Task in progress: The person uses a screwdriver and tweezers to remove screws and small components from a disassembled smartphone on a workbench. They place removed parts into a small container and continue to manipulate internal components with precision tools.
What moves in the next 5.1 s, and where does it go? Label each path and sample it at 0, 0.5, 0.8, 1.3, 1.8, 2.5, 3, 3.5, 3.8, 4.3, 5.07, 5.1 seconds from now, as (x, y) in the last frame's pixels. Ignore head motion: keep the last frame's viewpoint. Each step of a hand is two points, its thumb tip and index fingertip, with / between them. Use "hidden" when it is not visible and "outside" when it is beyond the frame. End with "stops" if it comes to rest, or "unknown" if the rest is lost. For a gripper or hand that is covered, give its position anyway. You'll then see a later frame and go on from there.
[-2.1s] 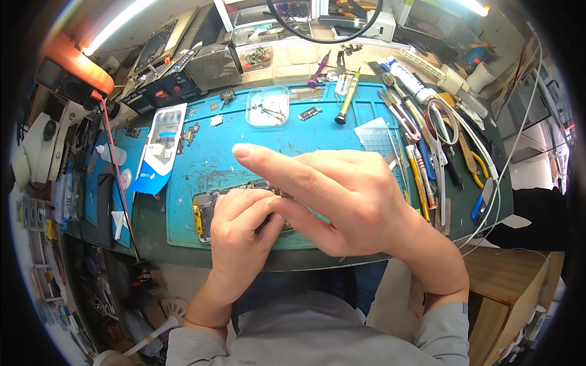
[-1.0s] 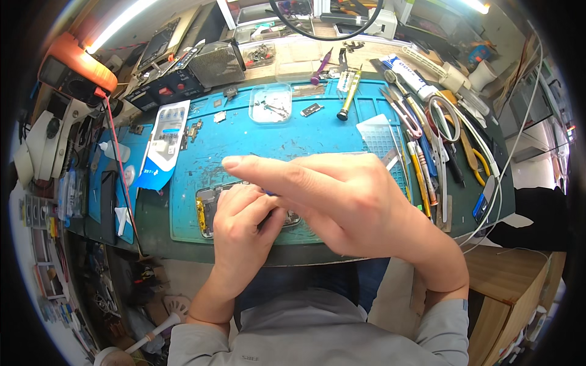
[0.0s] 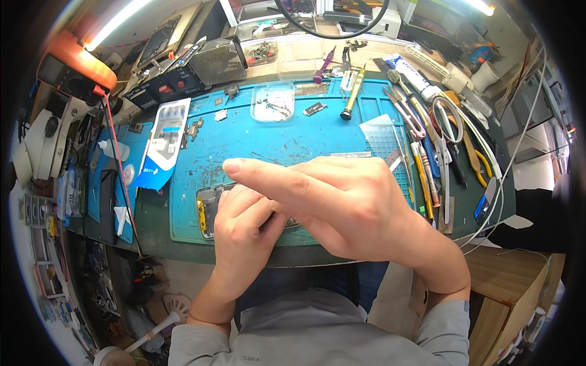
blue precision screwdriver: (331, 159) (363, 140) (389, 155) (371, 171) stops
metal tweezers with yellow marking: (405, 165) (415, 170) (419, 171) (424, 174) (363, 248) (359, 249) (351, 252) (372, 222) (370, 222) (368, 221) (368, 226) (368, 226)
left hand: (287, 209)/(286, 201) (283, 202)/(286, 190) (282, 220)/(286, 198) (292, 243)/(283, 216) (294, 247)/(294, 215) (296, 241)/(298, 212) (291, 233)/(298, 212) (285, 239)/(296, 212) (286, 240)/(296, 212) (286, 237)/(298, 213) (295, 248)/(299, 215) (295, 248)/(299, 215)
right hand: (298, 202)/(244, 166) (356, 143)/(362, 87) (384, 153)/(393, 127) (433, 161)/(422, 145) (336, 253)/(331, 232) (347, 246)/(329, 238) (340, 245)/(325, 238) (340, 232)/(331, 219) (340, 232)/(329, 220) (336, 231)/(325, 219) (336, 236)/(325, 222) (336, 236)/(325, 223)

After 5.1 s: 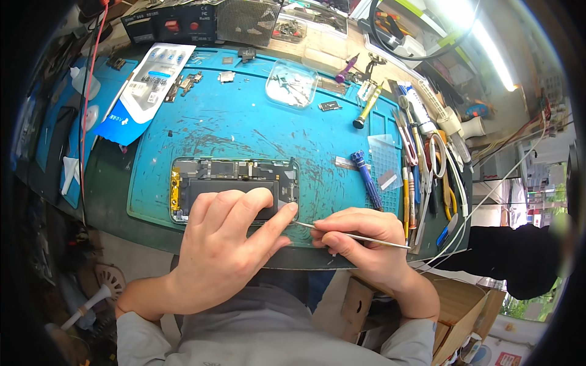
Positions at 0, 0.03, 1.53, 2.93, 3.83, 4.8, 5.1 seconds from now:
left hand: (272, 245)/(289, 212) (271, 246)/(290, 212) (259, 255)/(284, 218) (258, 251)/(280, 222) (256, 243)/(282, 223) (254, 243)/(278, 214) (253, 242)/(278, 218)

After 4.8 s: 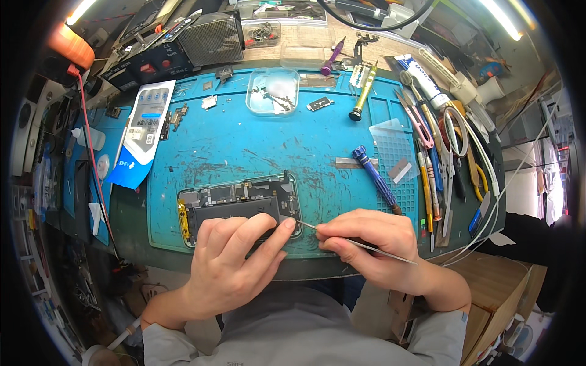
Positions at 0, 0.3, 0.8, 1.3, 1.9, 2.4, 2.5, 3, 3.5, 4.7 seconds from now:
metal tweezers with yellow marking: (356, 243) (356, 243) (354, 243) (352, 243) (349, 244) (349, 245) (350, 245) (352, 248) (353, 250) (391, 202)
left hand: (271, 254)/(286, 226) (269, 254)/(287, 230) (269, 253)/(288, 232) (271, 254)/(284, 233) (271, 253)/(286, 230) (271, 252)/(285, 231) (271, 252)/(285, 231) (273, 250)/(287, 230) (273, 250)/(289, 230) (287, 255)/(294, 230)

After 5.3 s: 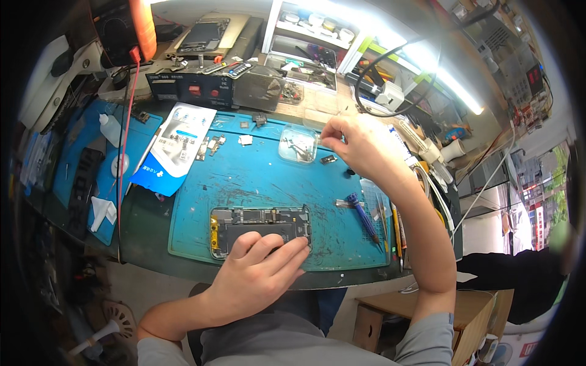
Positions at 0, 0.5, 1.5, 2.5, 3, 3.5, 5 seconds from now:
small black and silver phone component: (328, 159) (330, 163) (321, 211) (324, 211) (325, 212) (325, 212) (298, 236)
right hand: (329, 144)/(329, 140) (336, 164)/(336, 156) (328, 211)/(328, 204) (323, 212)/(320, 197) (330, 190)/(325, 171) (336, 183)/(333, 166) (302, 235)/(298, 227)

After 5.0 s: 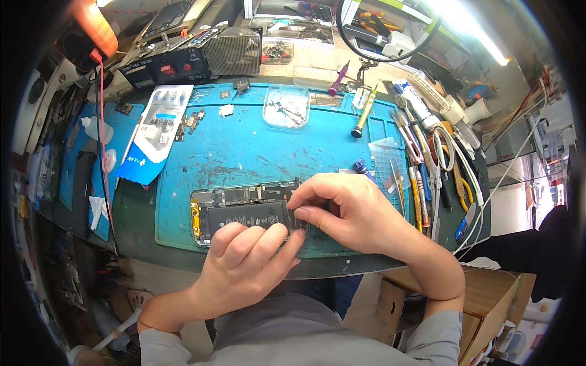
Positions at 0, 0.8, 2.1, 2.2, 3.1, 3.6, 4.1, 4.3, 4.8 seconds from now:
left hand: (285, 258)/(295, 238) (277, 255)/(295, 234) (269, 240)/(281, 224) (269, 240)/(282, 224) (271, 239)/(284, 222) (278, 248)/(292, 232) (276, 253)/(290, 231) (275, 256)/(288, 232) (285, 255)/(289, 235)
right hand: (300, 214)/(295, 204) (298, 213)/(297, 203) (296, 212)/(293, 208) (296, 214)/(293, 209) (294, 214)/(296, 208) (328, 232)/(313, 215) (329, 241)/(313, 223) (329, 240)/(309, 222) (433, 177)/(436, 165)

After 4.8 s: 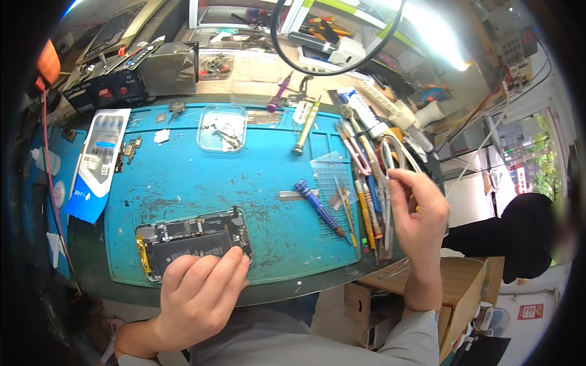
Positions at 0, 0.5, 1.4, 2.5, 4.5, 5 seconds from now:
copper-colored precision screwdriver: (372, 210) hidden hidden (309, 182) (295, 244) (293, 246)
left hand: (236, 281)/(236, 262) (251, 288)/(242, 261) (245, 284)/(242, 259) (244, 282)/(246, 258) (241, 264)/(239, 252) (239, 263)/(239, 250)
right hand: (383, 190)/(385, 178) (358, 208)/(353, 196) (356, 199)/(360, 186) (297, 186)/(305, 165) (282, 250)/(281, 208) (276, 255)/(278, 211)

